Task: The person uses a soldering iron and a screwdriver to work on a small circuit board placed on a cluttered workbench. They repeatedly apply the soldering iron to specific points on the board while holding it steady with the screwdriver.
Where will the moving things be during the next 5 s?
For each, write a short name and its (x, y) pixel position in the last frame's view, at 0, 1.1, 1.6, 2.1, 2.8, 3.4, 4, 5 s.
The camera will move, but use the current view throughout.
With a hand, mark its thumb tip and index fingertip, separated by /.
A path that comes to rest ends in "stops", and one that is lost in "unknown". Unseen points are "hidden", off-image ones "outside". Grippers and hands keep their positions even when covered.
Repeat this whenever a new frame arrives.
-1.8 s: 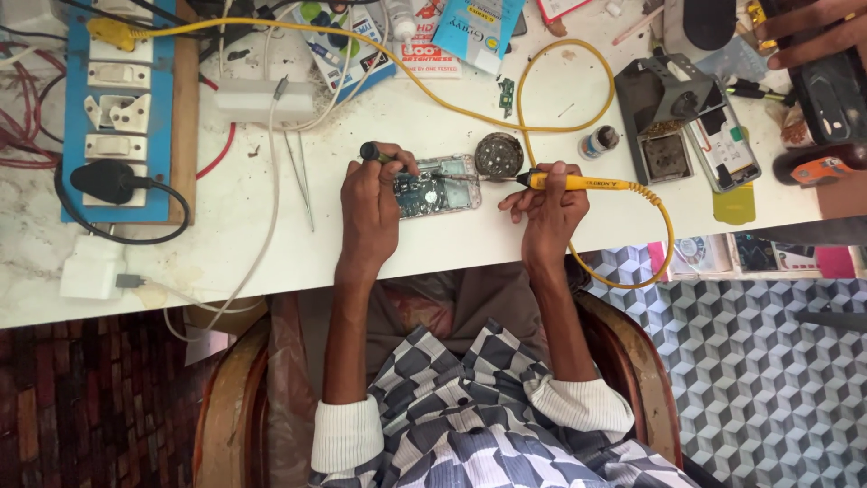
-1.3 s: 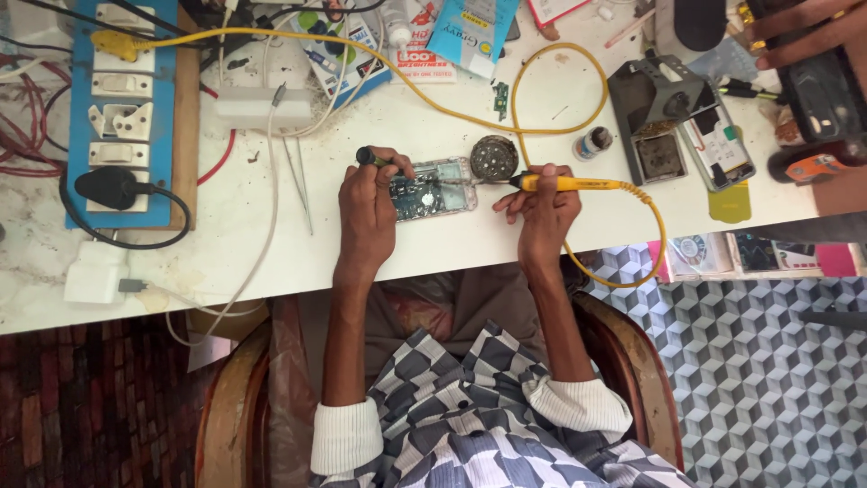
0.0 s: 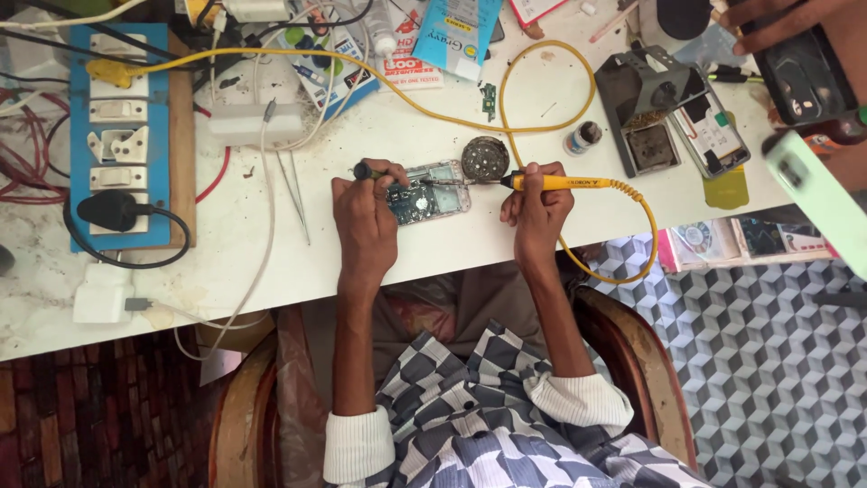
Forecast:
green and black screwdriver: (378, 178) (379, 167) (349, 173) (365, 164) (371, 170) stops
left hand: (383, 176)/(398, 180) (381, 168)/(395, 166) (356, 169)/(376, 168) (374, 161)/(390, 162) (379, 172)/(393, 170) (383, 172)/(395, 171) (378, 167)/(391, 168) (380, 162)/(393, 167)

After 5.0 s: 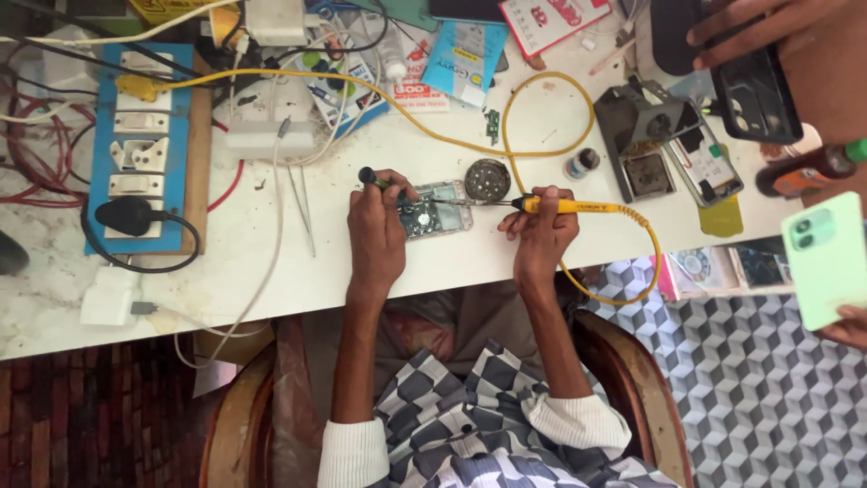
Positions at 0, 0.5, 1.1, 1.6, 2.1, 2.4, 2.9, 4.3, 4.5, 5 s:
yellow soldering iron: (539, 205) (530, 203) (535, 200) (526, 197) (529, 197) (532, 199) (526, 199) (531, 199) (535, 197) (597, 207)
right hand: (553, 188)/(533, 196) (541, 188)/(526, 198) (543, 182)/(532, 201) (530, 183)/(525, 198) (531, 185)/(526, 200) (529, 185)/(526, 200) (528, 187)/(523, 197) (541, 186)/(526, 194) (544, 188)/(530, 195) (615, 194)/(595, 195)

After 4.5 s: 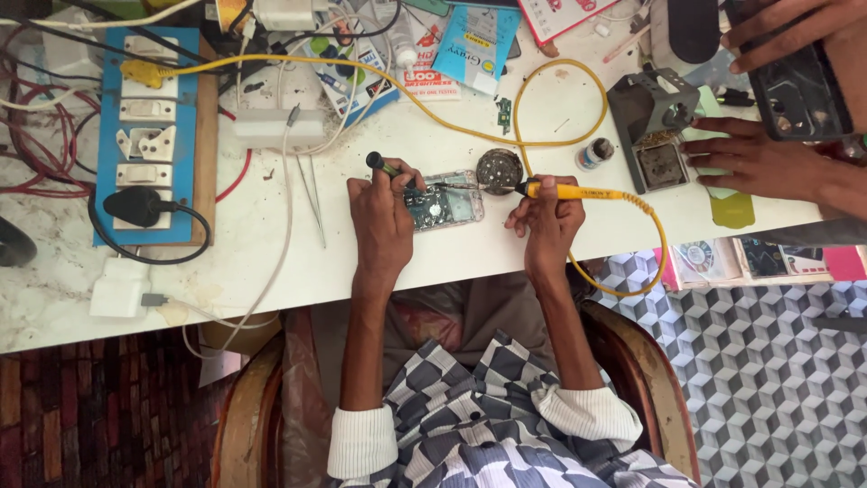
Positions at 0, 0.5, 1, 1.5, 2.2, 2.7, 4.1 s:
yellow soldering iron: (542, 190) (604, 201) (594, 195) (596, 204) (581, 206) (583, 165) (554, 201)
right hand: (552, 180)/(536, 187) (624, 187)/(603, 189) (606, 183)/(590, 188) (609, 189)/(592, 194) (590, 186)/(581, 201) (584, 141)/(578, 169) (571, 184)/(551, 197)

